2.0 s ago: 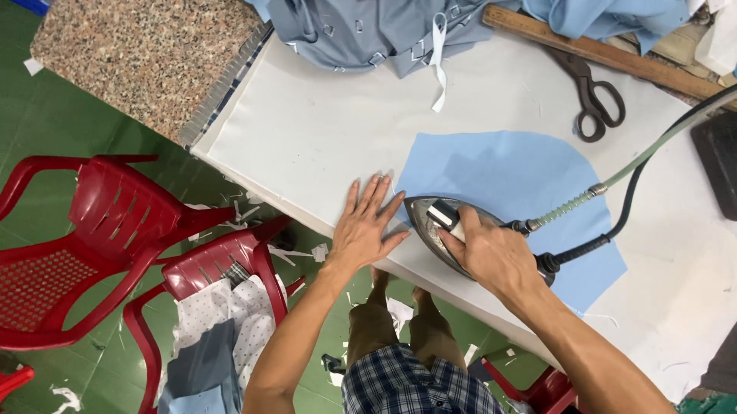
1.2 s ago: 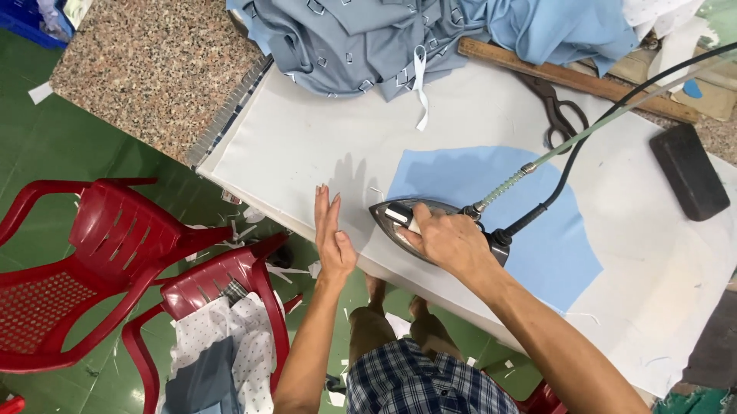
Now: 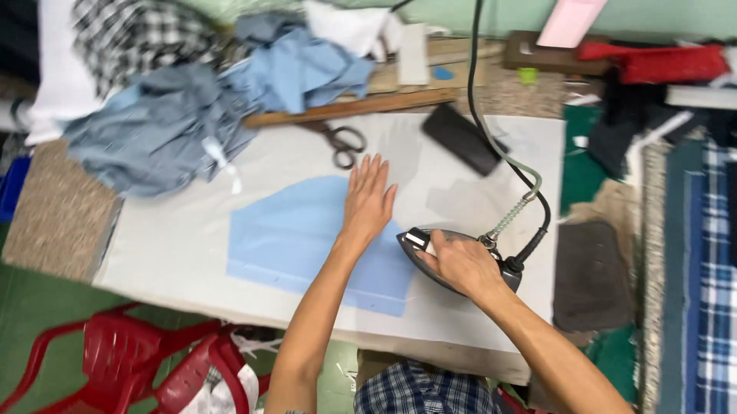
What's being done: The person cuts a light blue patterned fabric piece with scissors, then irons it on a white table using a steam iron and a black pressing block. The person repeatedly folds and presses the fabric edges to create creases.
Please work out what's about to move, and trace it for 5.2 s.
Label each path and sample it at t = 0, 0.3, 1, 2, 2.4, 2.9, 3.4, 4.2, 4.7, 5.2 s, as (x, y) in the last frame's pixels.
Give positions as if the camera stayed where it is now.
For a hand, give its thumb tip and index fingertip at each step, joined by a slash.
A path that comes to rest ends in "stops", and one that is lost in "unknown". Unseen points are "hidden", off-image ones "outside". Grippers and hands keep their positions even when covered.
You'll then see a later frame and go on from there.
steam iron: (458, 261) (501, 259) (486, 256) (279, 283) (312, 290) (308, 295) (314, 295) (329, 296) (330, 298) (346, 302)
black pressing block: (463, 139) (460, 140) (372, 226) (215, 261) (228, 266) (236, 273) stops
left hand: (395, 187)/(386, 162) (460, 171)/(488, 140) (385, 247)/(394, 212) (217, 282)/(237, 247) (260, 296)/(254, 275) (407, 327)/(392, 319) (409, 308)/(386, 296) (410, 318)/(390, 305) (422, 314)/(397, 301) (425, 317)/(403, 303)
right hand: (419, 256)/(438, 250) (462, 251)/(480, 247) (462, 247)/(477, 234) (248, 301)/(268, 282) (282, 302)/(298, 286) (281, 309)/(293, 292) (287, 312)/(299, 293) (300, 310)/(313, 293) (301, 311)/(313, 295) (318, 315)/(330, 298)

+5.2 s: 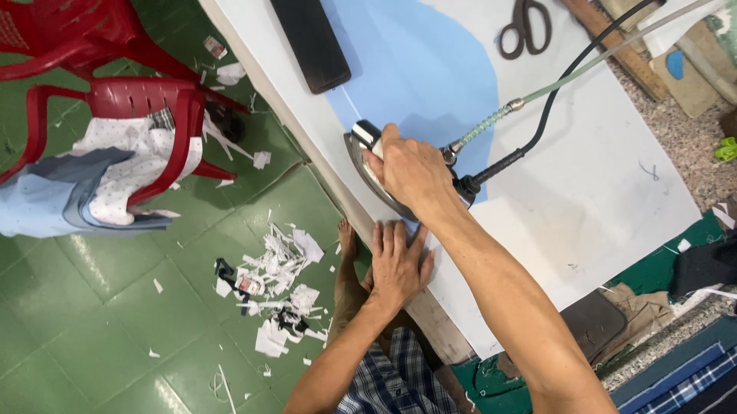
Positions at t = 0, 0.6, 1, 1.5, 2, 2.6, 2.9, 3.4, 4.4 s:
steam iron: (403, 175) (420, 214) (424, 212) (436, 204) (449, 224) (451, 240) (450, 243) (453, 253) (520, 271)
black pressing block: (310, 37) (310, 37) (310, 37) (313, 29) (377, 138) (389, 152) (383, 160) (383, 174) (393, 119)
left hand: (433, 253)/(427, 225) (361, 253)/(359, 232) (290, 133)/(298, 102) (283, 39)/(339, 49) (355, 161)/(393, 154) (365, 169)/(401, 170) (362, 176)/(395, 180) (364, 190)/(396, 195) (384, 148)/(416, 129)
right hand: (368, 159)/(390, 156) (389, 193)/(413, 194) (389, 195)/(413, 193) (393, 185)/(415, 188) (459, 185)/(460, 211) (485, 220)/(470, 243) (478, 224)/(470, 247) (489, 232)/(478, 256) (481, 294)/(527, 289)

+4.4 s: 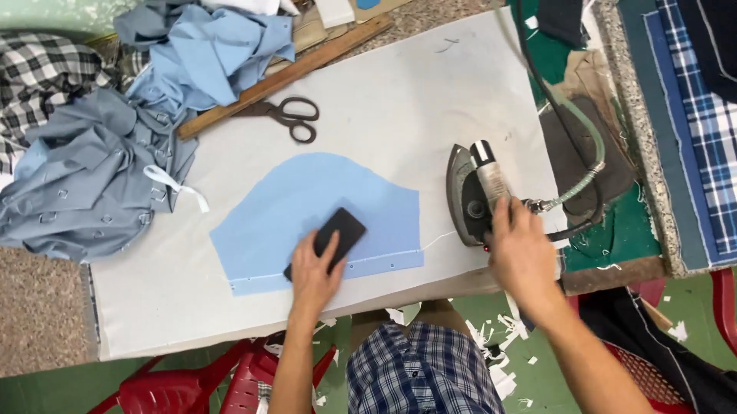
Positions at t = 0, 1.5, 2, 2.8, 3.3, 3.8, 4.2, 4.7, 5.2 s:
steam iron: (486, 195) (272, 210) (420, 189) (466, 180) (349, 257) (334, 261) (322, 258) (304, 259) (291, 260)
black pressing block: (326, 244) (167, 295) stops
left hand: (345, 260)/(339, 232) (203, 266)/(168, 255) (268, 223)/(240, 204) (263, 301)/(234, 290) (280, 288)/(256, 267) (260, 293)/(233, 278) (264, 290)/(238, 272) (249, 289)/(225, 272) (246, 291)/(222, 274)
right hand: (494, 234)/(503, 198) (210, 209)/(241, 201) (386, 166)/(412, 171) (428, 181)/(439, 157) (304, 287)/(304, 257) (288, 290)/(290, 259) (275, 290)/(280, 261) (254, 294)/(262, 264) (238, 292)/(249, 263)

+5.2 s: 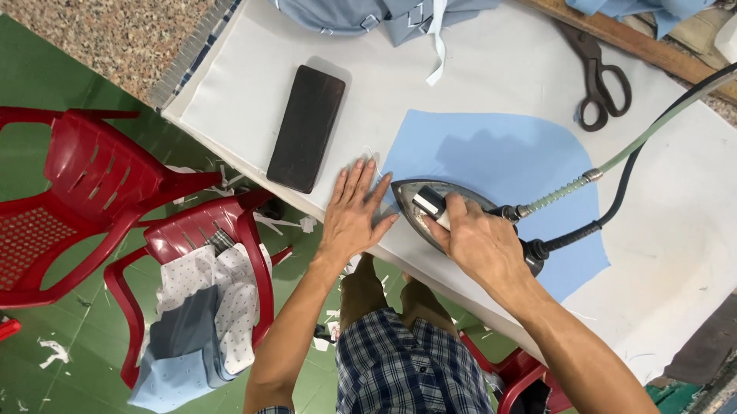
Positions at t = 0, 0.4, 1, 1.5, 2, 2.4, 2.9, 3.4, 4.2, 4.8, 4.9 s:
steam iron: (461, 223) (438, 206) (541, 278) (654, 349) (692, 276) (712, 287) (711, 291) (711, 291) (711, 315) (682, 307) (682, 299)
black pressing block: (306, 128) (310, 118) (427, 222) (623, 215) (732, 216) stops
light blue fabric sleeve piece: (493, 186) (493, 186) (493, 186) (493, 186) (493, 186) (493, 186) (493, 186) (493, 186) (493, 186) (497, 202) (518, 216)
left hand: (400, 212)/(391, 174) (330, 141)/(296, 109) (424, 254)/(450, 224) (623, 249)/(654, 227) (553, 239)/(570, 209) (437, 213)/(431, 177) (459, 180)/(454, 140) (459, 193)/(457, 149) (489, 304)/(501, 283) (426, 189)/(420, 186) (482, 208)/(485, 207)
right hand: (426, 225)/(451, 203) (398, 210)/(420, 189) (534, 280)/(550, 274) (710, 357)/(711, 360) outside (704, 326)/outside (536, 265)/(564, 247) (611, 283)/(650, 276) (729, 305)/outside (703, 317)/(734, 319) (735, 308)/outside

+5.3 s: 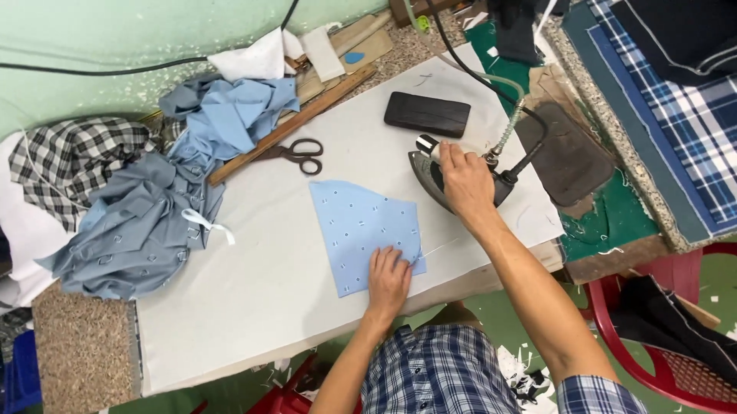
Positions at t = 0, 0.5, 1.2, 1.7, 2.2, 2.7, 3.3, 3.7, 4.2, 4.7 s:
steam iron: (455, 176) (455, 176) (455, 176) (455, 176) (456, 174) (405, 232) (338, 274) (335, 273) (400, 243) (417, 236)
left hand: (410, 267)/(407, 264) (417, 285)/(396, 250) (401, 242)/(388, 228) (384, 260)/(375, 255) (417, 259)/(408, 249) (381, 283)/(361, 265) (321, 325)/(297, 312) (314, 324)/(286, 311) (317, 275)/(289, 257) (417, 126)/(430, 105)
right hand: (444, 165)/(443, 145) (448, 163)/(443, 143) (447, 162)/(444, 143) (456, 200)/(460, 165) (436, 165)/(448, 143) (382, 241)/(385, 219) (307, 296)/(318, 276) (305, 298)/(315, 277) (361, 246)/(383, 238) (389, 243)/(396, 230)

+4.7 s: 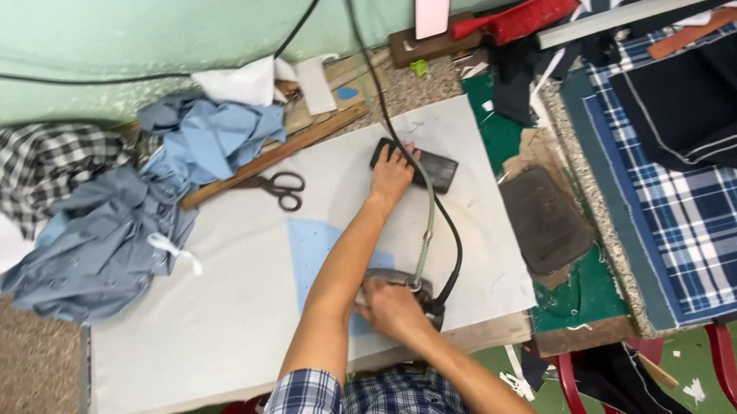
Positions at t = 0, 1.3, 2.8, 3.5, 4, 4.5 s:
steam iron: (389, 298) (281, 303) (322, 268) (382, 301) (380, 306) (436, 291)
black pressing block: (415, 166) (284, 370) (263, 297) (315, 241) (314, 242) (363, 299)
left hand: (404, 175)/(419, 155) (314, 373)/(292, 353) (286, 310)/(276, 284) (328, 254)/(327, 232) (329, 256)/(327, 231) (369, 311)/(378, 286)
right hand: (359, 307)/(368, 292) (251, 314)/(268, 292) (293, 246)/(317, 248) (373, 273)/(390, 287) (369, 277)/(387, 290) (416, 264)/(436, 272)

